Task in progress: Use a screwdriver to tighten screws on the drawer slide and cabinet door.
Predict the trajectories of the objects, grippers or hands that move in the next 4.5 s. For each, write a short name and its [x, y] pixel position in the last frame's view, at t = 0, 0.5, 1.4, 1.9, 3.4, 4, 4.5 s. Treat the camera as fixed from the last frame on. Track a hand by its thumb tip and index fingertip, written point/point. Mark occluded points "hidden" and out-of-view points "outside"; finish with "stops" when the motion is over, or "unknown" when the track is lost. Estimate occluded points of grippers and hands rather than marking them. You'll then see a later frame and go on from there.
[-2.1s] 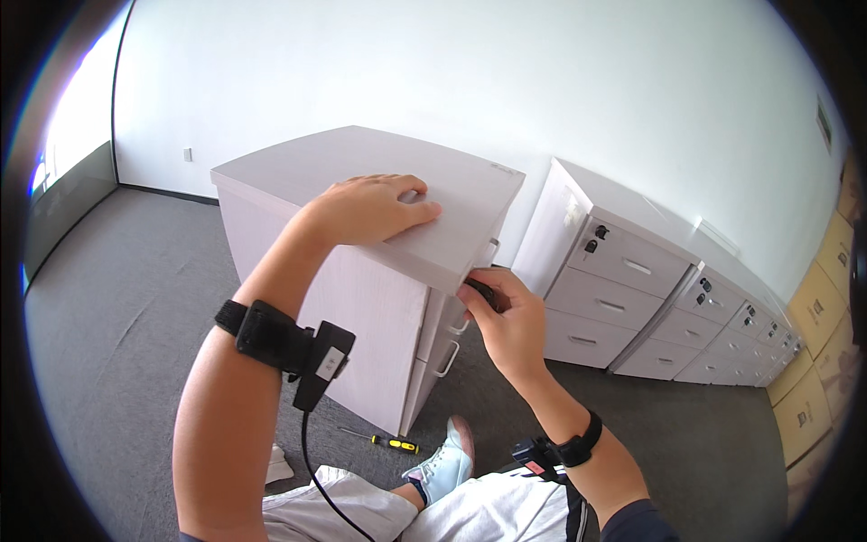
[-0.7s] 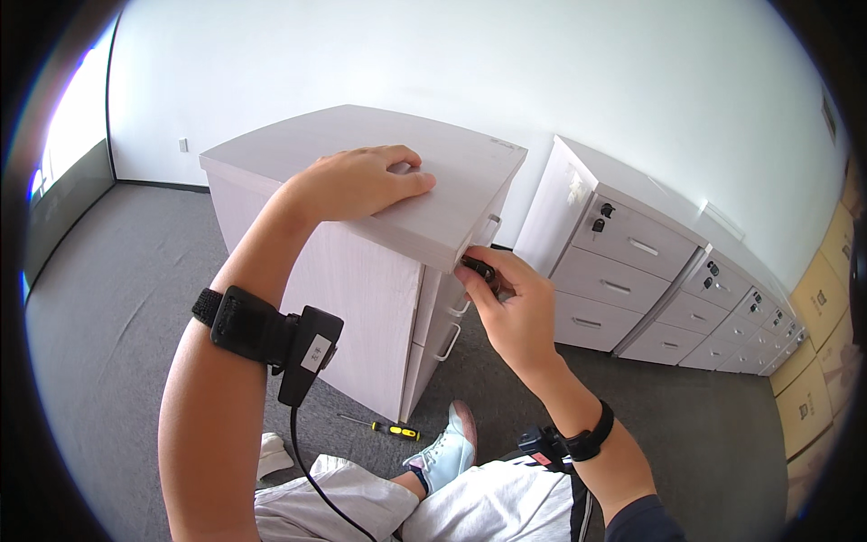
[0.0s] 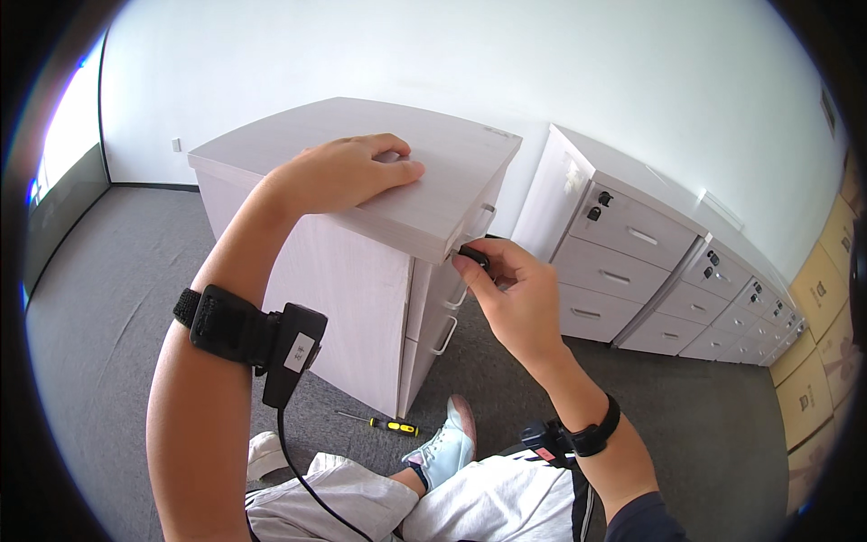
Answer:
black-headed keys on a ring: [474, 256] [465, 259] [477, 272] [464, 258] [470, 276] stops
right hand: [461, 259]/[465, 247] [466, 259]/[466, 261] [467, 244]/[478, 265] [470, 246]/[467, 277] [490, 292]/[473, 302] [477, 328]/[466, 342] [497, 313]/[491, 317]

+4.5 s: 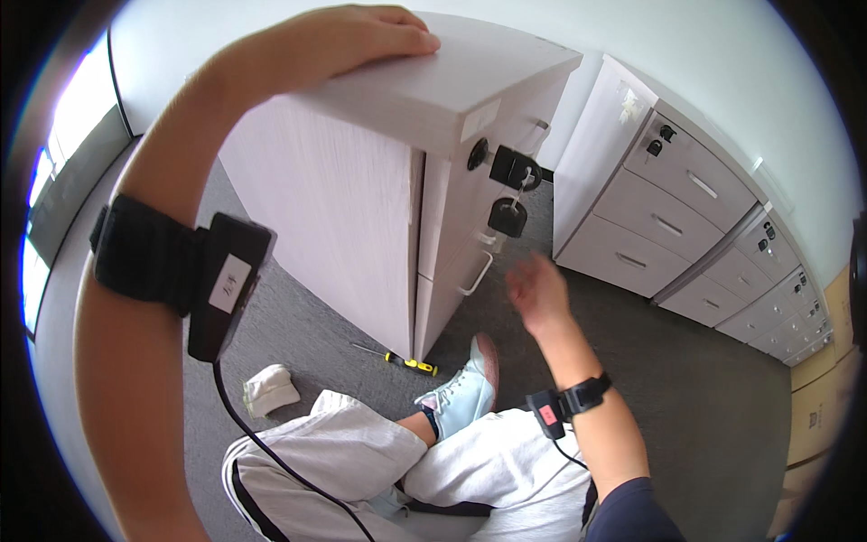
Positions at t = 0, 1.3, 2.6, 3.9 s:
left hand: [447, 32]/[428, 36] [429, 39]/[414, 39] [437, 40]/[416, 38] [429, 48]/[418, 43]
right hand: [536, 245]/[528, 250] [466, 183]/[503, 123] [554, 168]/[503, 202] [579, 148]/[540, 150]

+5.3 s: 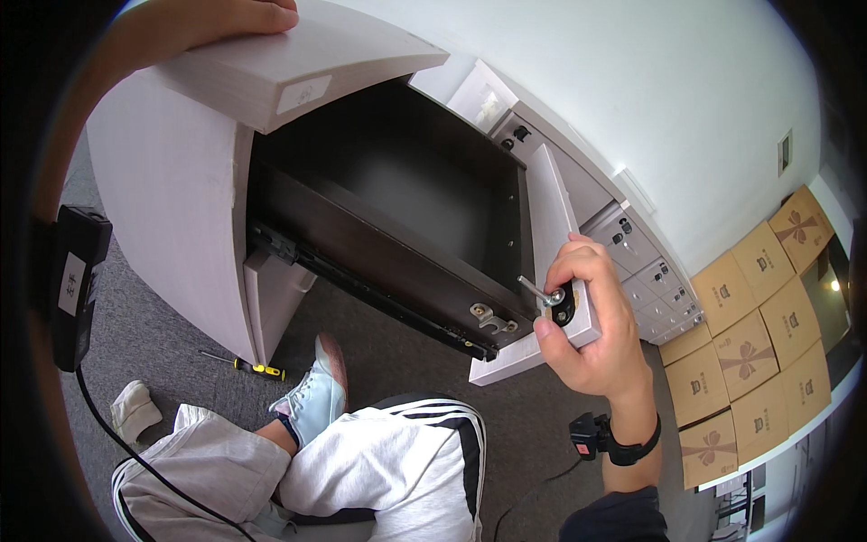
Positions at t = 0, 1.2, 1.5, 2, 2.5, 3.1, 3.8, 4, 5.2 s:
black-headed keys on a ring: [340, 171] [340, 171] [340, 171] [340, 171] [340, 171] [340, 171] [340, 171] [340, 171] [522, 297]
drawer with lock and dark interior: [420, 217] [444, 218] [444, 222] [428, 204] [436, 203] [431, 206] stops
left hand: [308, 24]/[275, 17] [268, 13]/[268, 12] outside/[254, 7] [243, 5]/[255, 3] [235, 5]/outside [233, 9]/outside [234, 10]/outside [232, 15]/outside [234, 8]/outside
right hand: [538, 320]/[557, 283] [520, 360]/[587, 253] [526, 361]/[568, 275] [523, 342]/[550, 268] [523, 356]/[589, 282] [531, 356]/[580, 294] [562, 320]/[585, 303] [558, 321]/[586, 296] [556, 324]/[576, 292]

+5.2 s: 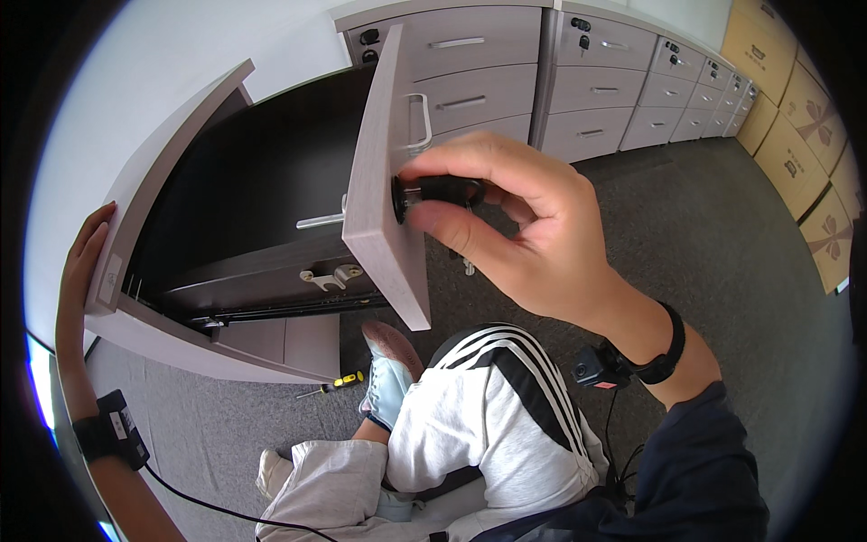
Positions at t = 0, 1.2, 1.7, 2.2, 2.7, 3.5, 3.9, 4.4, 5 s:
black-headed keys on a ring: [450, 192] [437, 196] [446, 198] [468, 192] [491, 187] [502, 189] [500, 190] [501, 188] [493, 191]
left hand: [103, 225]/[107, 201] [282, 298]/[284, 227] [344, 265]/[340, 213] [383, 270]/[345, 212] [435, 290]/[367, 205] [454, 289]/[372, 208] stops
right hand: [420, 228]/[405, 174] [412, 217]/[410, 177] [437, 208]/[434, 170] [463, 206]/[471, 149] [487, 190]/[493, 170] [499, 187]/[503, 174] [497, 189]/[501, 178] [506, 190]/[504, 176] [494, 192]/[494, 176]

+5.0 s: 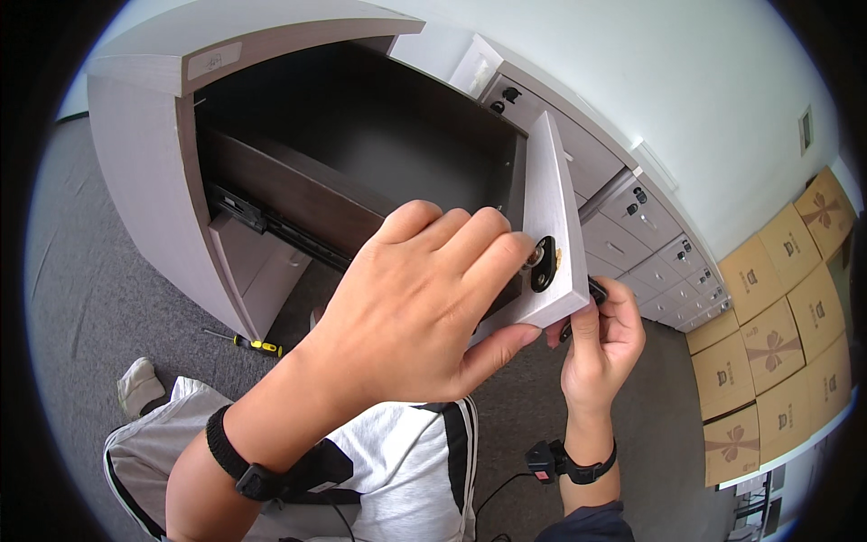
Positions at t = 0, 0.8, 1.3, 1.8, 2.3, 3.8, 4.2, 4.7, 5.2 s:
yellow and black screwdriver: [249, 343] [249, 343] [249, 343] [249, 343] [249, 343] [249, 343] [247, 368] [201, 342] [64, 288]
left hand: [526, 335]/[514, 248] [527, 334]/[521, 253] [538, 338]/[526, 253] [534, 338]/[526, 260] [539, 342]/[530, 259] [253, 361]/[248, 339] [243, 356]/[235, 348] [187, 329]/[176, 318] [70, 291]/[49, 200]
right hand: [582, 293]/[577, 280] [580, 290]/[576, 279] [586, 294]/[580, 283] [585, 296]/[579, 285] [587, 313]/[586, 279] [432, 413]/[437, 396] stops

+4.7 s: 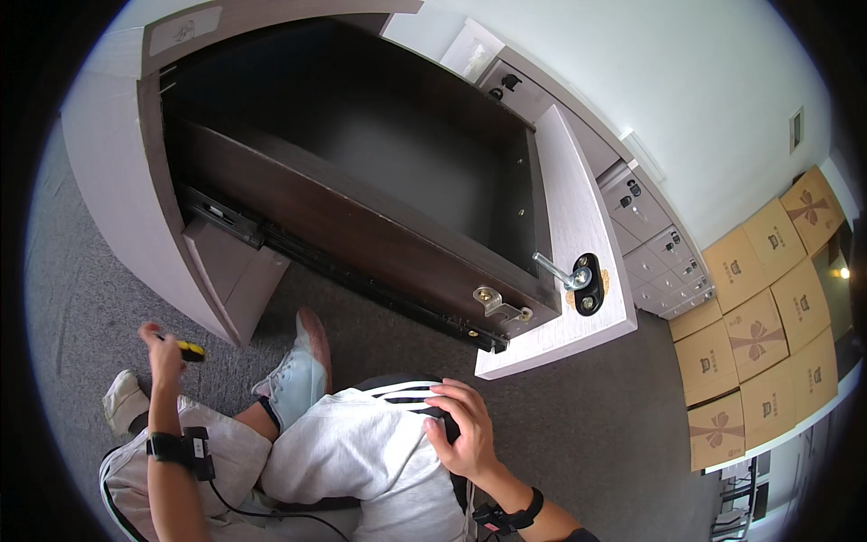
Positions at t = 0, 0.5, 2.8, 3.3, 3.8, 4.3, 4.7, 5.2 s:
yellow and black screwdriver: [183, 348] hidden [404, 191] [434, 199] [444, 193] [437, 150] [439, 130] [448, 125]

